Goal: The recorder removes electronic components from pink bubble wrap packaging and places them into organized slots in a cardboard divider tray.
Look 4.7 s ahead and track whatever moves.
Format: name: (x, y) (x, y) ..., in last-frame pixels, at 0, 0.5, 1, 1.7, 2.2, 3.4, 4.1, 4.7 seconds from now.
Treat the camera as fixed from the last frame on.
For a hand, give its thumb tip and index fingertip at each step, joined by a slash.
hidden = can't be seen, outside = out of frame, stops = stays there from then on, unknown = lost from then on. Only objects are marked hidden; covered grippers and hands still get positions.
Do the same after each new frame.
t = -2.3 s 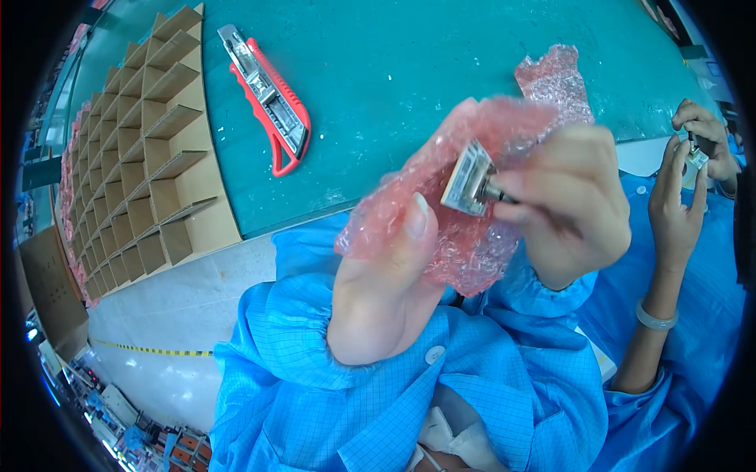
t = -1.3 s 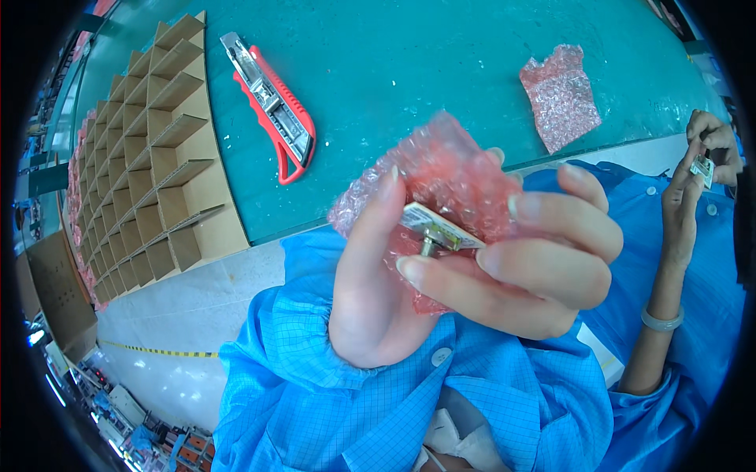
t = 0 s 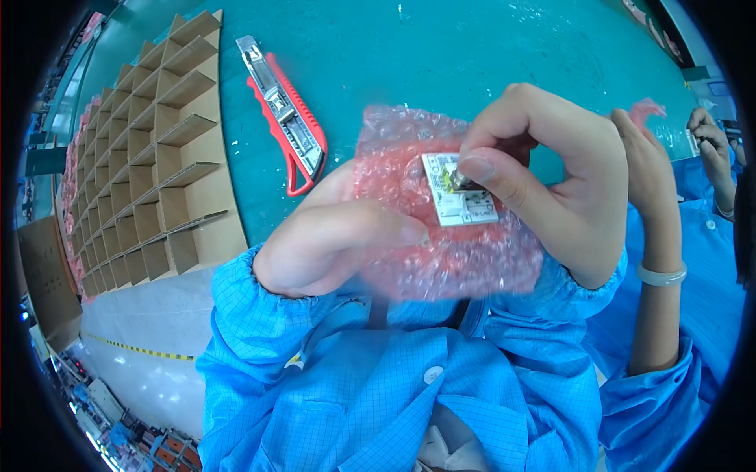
small circuit board with knob: (459, 189) (463, 190) (464, 212) (528, 179) (522, 177) hidden hidden hidden
pink bubble wrap pouch: (443, 212) (432, 209) (440, 221) (409, 219) (408, 219) outside hidden hidden
left hand: (409, 231)/(461, 154) (394, 186)/(446, 158) (406, 198)/(455, 172) (355, 225)/(434, 186) (355, 225)/(434, 183) (318, 338)/(316, 308) (222, 392)/(232, 382) (188, 343)/(203, 329)
right hand: (465, 168)/(477, 158) (466, 222)/(487, 187) (453, 254)/(480, 218) (517, 184)/(511, 166) (511, 184)/(497, 153) outside (98, 95)/(94, 91) (107, 99)/(113, 86)

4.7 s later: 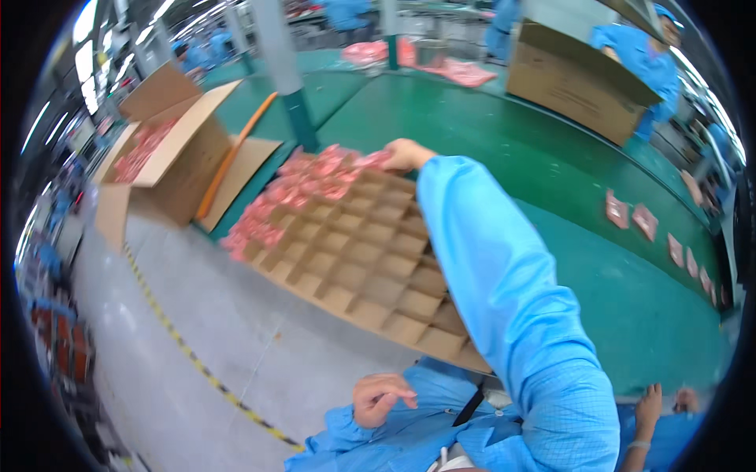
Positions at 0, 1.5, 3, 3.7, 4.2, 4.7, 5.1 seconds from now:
small circuit board with knob: hidden (547, 379) (561, 403) (553, 395) stops
pink bubble wrap pouch: (373, 159) (541, 387) (555, 396) (547, 410) (547, 408) (545, 395) (547, 395)
left hand: (394, 396)/(412, 394) (538, 368)/(545, 340) (539, 400)/(552, 375) (538, 412)/(553, 370) (536, 407)/(558, 368) (535, 408)/(554, 375) (535, 409)/(554, 374)
right hand: (379, 168)/(382, 161) (548, 396)/(560, 386) (566, 413)/(571, 400) (552, 387)/(562, 381) (551, 397)/(562, 388) (544, 414)/(561, 400) (542, 415)/(558, 400)

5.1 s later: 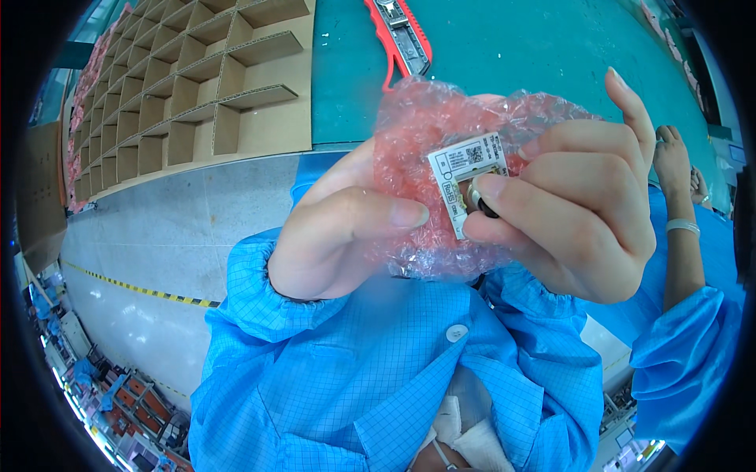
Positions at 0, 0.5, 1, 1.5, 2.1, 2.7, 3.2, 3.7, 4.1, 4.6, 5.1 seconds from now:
small circuit board with knob: (469, 183) (464, 167) (525, 126) (541, 119) (494, 156) (438, 168) (437, 164) (442, 151) (436, 201) (442, 173) (424, 157)
pink bubble wrap pouch: (449, 171) (443, 162) (451, 156) (460, 158) (442, 142) (436, 146) (438, 156) (446, 159) (416, 217) (399, 171) (383, 150)
left hand: (405, 221)/(465, 114) (419, 206)/(460, 106) (446, 190)/(463, 106) (465, 207)/(463, 106) (460, 215)/(461, 102) (429, 227)/(441, 101) (440, 233)/(451, 107) (430, 184)/(435, 63) (414, 196)/(449, 128) (414, 174)/(434, 157) (400, 154)/(424, 139)
right hand: (453, 230)/(483, 186) (462, 195)/(499, 148) (553, 107)/(505, 108) (538, 136)/(503, 86) (531, 137)/(520, 108) (436, 217)/(468, 164) (437, 211)/(460, 168) (458, 187)/(458, 143) (440, 202)/(420, 156) (436, 201)/(452, 158) (451, 173)/(436, 135)

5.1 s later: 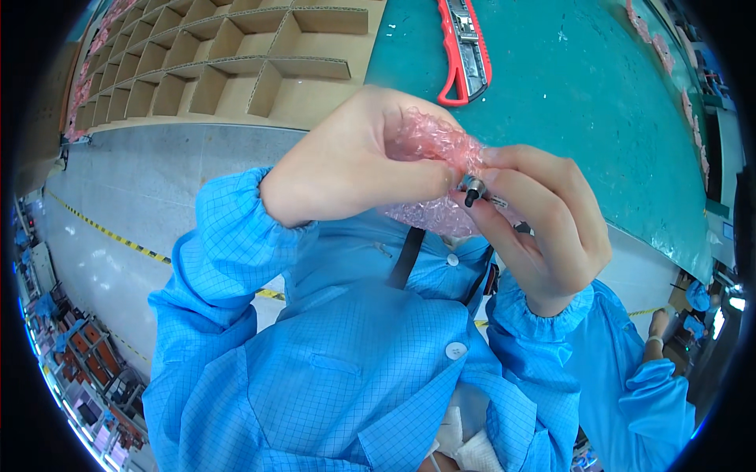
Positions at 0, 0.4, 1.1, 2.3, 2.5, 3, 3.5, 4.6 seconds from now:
small circuit board with knob: (475, 189) (472, 188) (488, 187) (511, 176) (504, 176) (477, 169) (508, 185) (533, 182)
pink bubble wrap pouch: (437, 171) (448, 186) (456, 199) (475, 181) (474, 176) (464, 158) (482, 186) (498, 183)
left hand: (455, 180)/(476, 171) (466, 186)/(471, 180) (463, 177)/(482, 176) (502, 156)/(529, 151) (492, 149)/(526, 136) (499, 152)/(533, 134) (502, 167)/(531, 128) (520, 172)/(543, 113)
right hand: (490, 209)/(498, 175) (481, 197)/(481, 176) (485, 193)/(499, 172) (508, 188)/(544, 170) (508, 192)/(536, 178) (500, 184)/(519, 166) (508, 202)/(565, 186) (527, 196)/(596, 180)

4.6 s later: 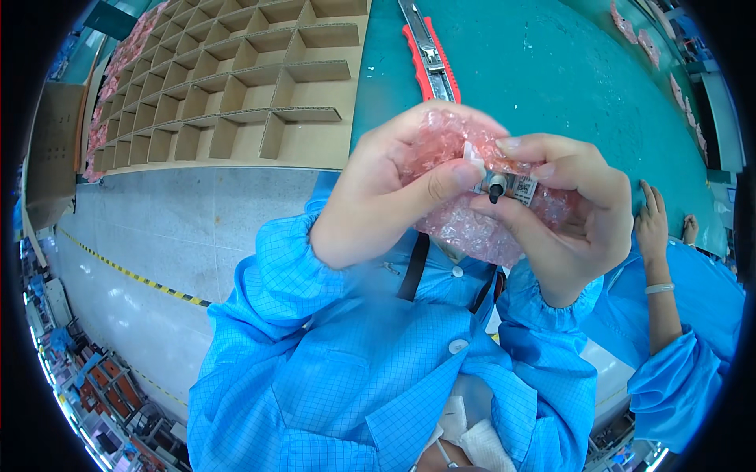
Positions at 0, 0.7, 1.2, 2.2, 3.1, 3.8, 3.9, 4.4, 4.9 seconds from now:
small circuit board with knob: (504, 185) hidden hidden outside outside outside outside hidden hidden
pink bubble wrap pouch: (472, 191) (459, 182) (438, 124) outside (607, 8) (607, 8) (607, 8) (607, 8) hidden
pink bubble wrap pouch: hidden hidden hidden hidden (151, 26) (149, 14) (242, 13) (457, 137) (457, 175)
left hand: (474, 178)/(492, 124) (463, 185)/(479, 163) (456, 134)/(481, 126) (391, 253)/(421, 211) (147, 50)/(149, 41) (138, 28)/(141, 17) (199, 30)/(199, 21) (430, 131)/(455, 87) (449, 164)/(455, 119)
right hand: (493, 197)/(540, 171) (498, 228)/(494, 209) (524, 172)/(517, 146) outside outside outside (363, 1)/outside (485, 175)/(470, 113) (482, 175)/(492, 162)

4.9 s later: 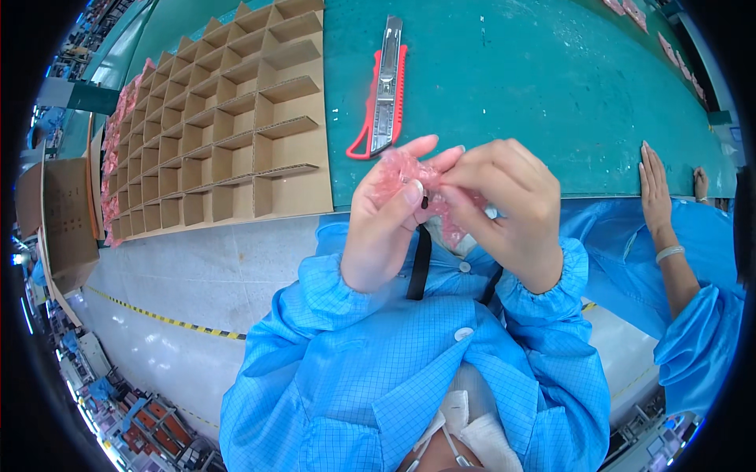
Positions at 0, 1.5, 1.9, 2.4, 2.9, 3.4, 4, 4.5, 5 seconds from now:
small circuit board with knob: (425, 195) (447, 208) (451, 208) (459, 210) (480, 228) (487, 253) (425, 236) (431, 208) (492, 187)
pink bubble wrap pouch: (428, 192) (447, 203) (449, 204) (452, 202) (468, 222) (464, 246) (433, 206) (434, 190) (434, 201)
left hand: (415, 185)/(421, 135) (453, 237)/(431, 146) (452, 229)/(440, 151) (460, 246)/(447, 159) (445, 248)/(466, 157) (452, 290)/(461, 176) (389, 214)/(424, 153) (398, 205)/(419, 158) (388, 198)/(438, 147)
right hand: (452, 187)/(457, 173) (488, 219)/(475, 175) (484, 216)/(479, 179) (474, 229)/(482, 194) (480, 248)/(495, 227) (464, 283)/(468, 286) (378, 192)/(388, 252) (435, 233)/(438, 231) (514, 165)/(481, 165)

